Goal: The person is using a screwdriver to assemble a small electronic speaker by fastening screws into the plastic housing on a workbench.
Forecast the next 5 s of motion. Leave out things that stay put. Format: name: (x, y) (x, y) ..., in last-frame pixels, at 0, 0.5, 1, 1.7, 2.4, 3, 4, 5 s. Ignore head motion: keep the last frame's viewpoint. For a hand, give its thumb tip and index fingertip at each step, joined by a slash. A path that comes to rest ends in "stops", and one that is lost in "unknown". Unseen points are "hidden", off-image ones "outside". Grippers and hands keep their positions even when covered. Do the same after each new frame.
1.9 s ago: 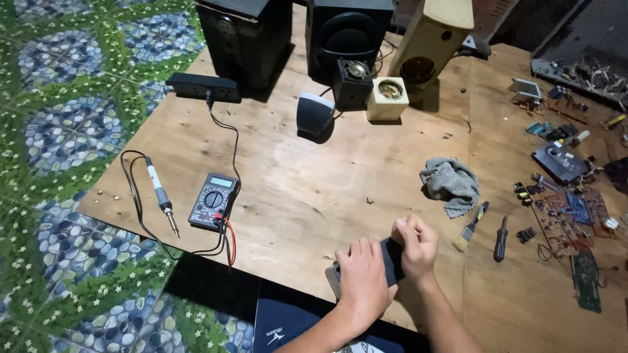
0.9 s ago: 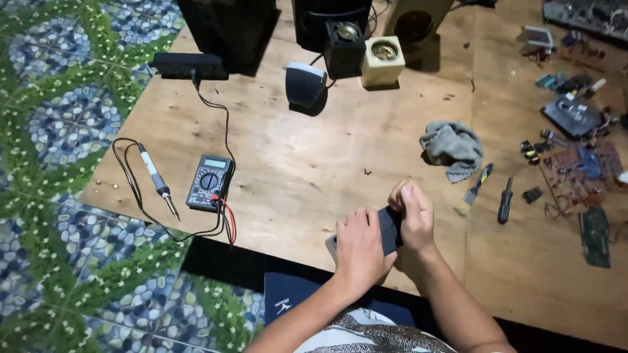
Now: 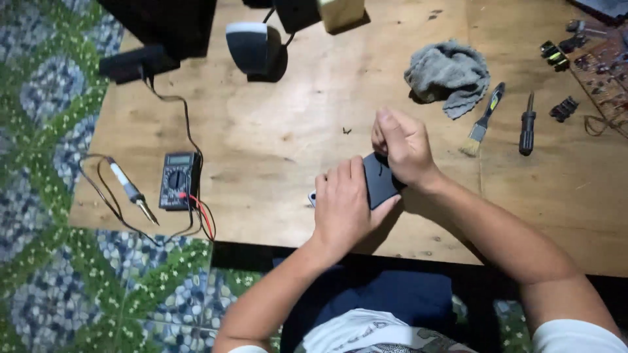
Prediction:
small black rectangular speaker housing: (363, 186) (363, 186) (365, 184) (368, 175) stops
clear screwdriver with gold cap: hidden hidden (387, 139) (388, 127) (386, 124) hidden hidden hidden
left hand: (395, 205)/(358, 162) (396, 201)/(355, 163) (395, 201)/(357, 160) (397, 191)/(359, 152) stops
right hand: (384, 106)/(383, 145) (365, 108)/(387, 145) (374, 138)/(390, 128) (381, 135)/(387, 120) (374, 129)/(394, 124) (377, 128)/(383, 127) (381, 133)/(386, 129) (382, 134)/(387, 127)

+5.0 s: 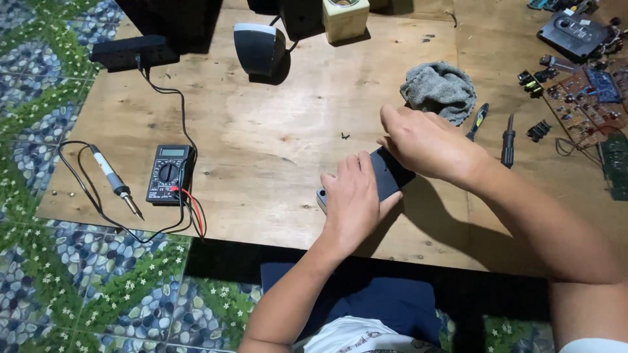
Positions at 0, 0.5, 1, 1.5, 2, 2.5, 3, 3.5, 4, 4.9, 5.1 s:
small black rectangular speaker housing: (371, 181) (370, 181) (366, 177) (389, 169) (379, 150) (379, 150) (372, 188) (381, 192) (379, 186) (357, 193) (356, 196)
clear screwdriver with gold cap: hidden hidden (455, 133) (438, 158) (424, 179) (424, 179) hidden hidden hidden (430, 154) (431, 143)
left hand: (398, 200)/(360, 157) (400, 198)/(361, 156) (403, 187)/(356, 162) (375, 151)/(364, 157) (378, 197)/(359, 194) (365, 223)/(354, 204) (371, 218)/(358, 187) (380, 208)/(357, 189) (384, 203)/(346, 177) (346, 198)/(352, 168) (337, 205)/(352, 174)
right hand: (388, 140)/(393, 133) (388, 144)/(385, 135) (448, 123)/(442, 117) (400, 166)/(395, 144) (358, 151)/(379, 100) (358, 145)/(381, 99) (386, 191)/(376, 136) (402, 194)/(386, 145) (401, 183)/(384, 133) (429, 149)/(418, 135) (439, 126)/(432, 121)

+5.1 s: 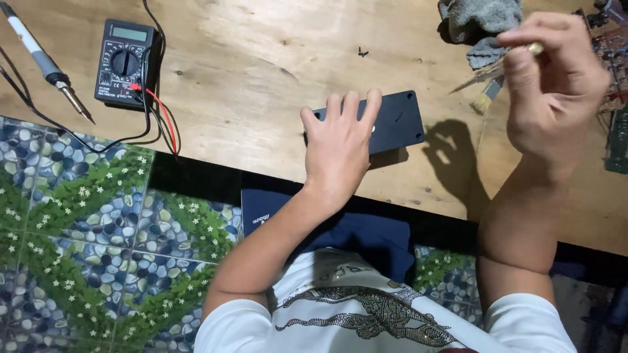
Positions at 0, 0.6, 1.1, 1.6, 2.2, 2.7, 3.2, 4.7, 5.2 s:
small black rectangular speaker housing: (367, 126) (366, 123) (367, 124) (370, 118) (375, 105) stops
clear screwdriver with gold cap: (496, 70) (469, 68) (427, 82) (430, 72) (433, 57) (437, 53) (438, 53) (430, 59) (432, 55)
left hand: (341, 133)/(369, 97) (352, 125)/(371, 92) (346, 127)/(372, 89) (355, 118)/(372, 87) (369, 128)/(379, 70) (360, 113)/(378, 70) (360, 113)/(378, 72) (364, 112)/(378, 74) (363, 109)/(378, 73)
right hand: (515, 46)/(502, 38) (490, 46)/(488, 36) (423, 69)/(429, 68) (423, 61)/(435, 66) (437, 46)/(438, 49) (431, 62)/(440, 54) (435, 62)/(435, 54) (434, 60)/(438, 55) (421, 52)/(437, 49)

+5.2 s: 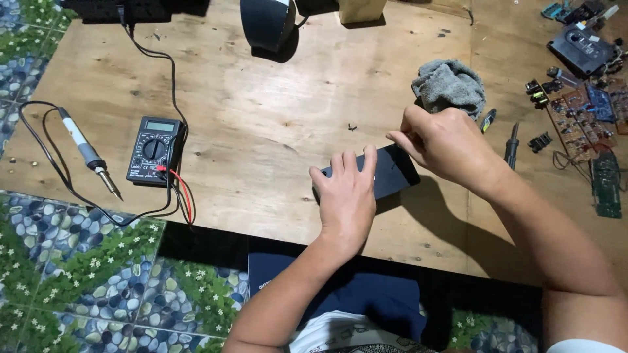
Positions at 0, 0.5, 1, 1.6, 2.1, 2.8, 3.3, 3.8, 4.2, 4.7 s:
left hand: (357, 180)/(366, 152) (357, 181)/(366, 152) (357, 181)/(366, 152) (357, 182)/(366, 151) (357, 181)/(366, 151) (358, 181)/(366, 151) (358, 181)/(365, 151) (362, 189)/(367, 151) (372, 209)/(367, 151) (393, 223)/(370, 154)
right hand: (399, 135)/(412, 132) (402, 139)/(405, 132) (403, 142)/(406, 134) (403, 137)/(413, 134) (403, 140)/(411, 137) (406, 142)/(411, 136) (406, 146)/(404, 139) (403, 142)/(405, 125) (398, 142)/(408, 131) (402, 145)/(408, 136)

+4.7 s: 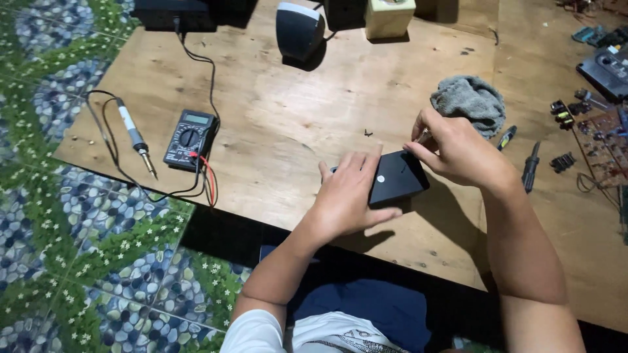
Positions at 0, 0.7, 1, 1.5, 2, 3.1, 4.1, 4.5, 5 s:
left hand: (395, 219)/(378, 152) (384, 211)/(387, 157) (389, 210)/(387, 152) (401, 203)/(387, 154) stops
right hand: (410, 147)/(416, 138) (411, 146)/(418, 136) (411, 145)/(420, 135) (409, 146)/(421, 139) (411, 145)/(422, 135) (410, 148)/(418, 141) (410, 145)/(424, 135) (410, 143)/(433, 133) (406, 140)/(431, 130)

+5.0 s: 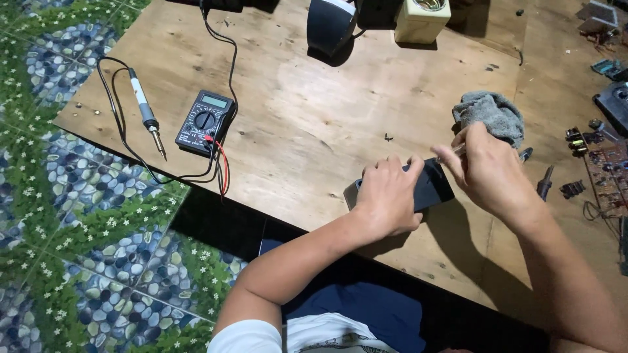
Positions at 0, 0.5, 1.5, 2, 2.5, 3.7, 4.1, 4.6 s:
right hand: (436, 152)/(463, 145) (436, 155)/(462, 141) (440, 165)/(450, 144) (444, 157)/(443, 140) (446, 155)/(447, 135) (440, 167)/(444, 137) (441, 161)/(450, 138) (441, 160)/(453, 134)

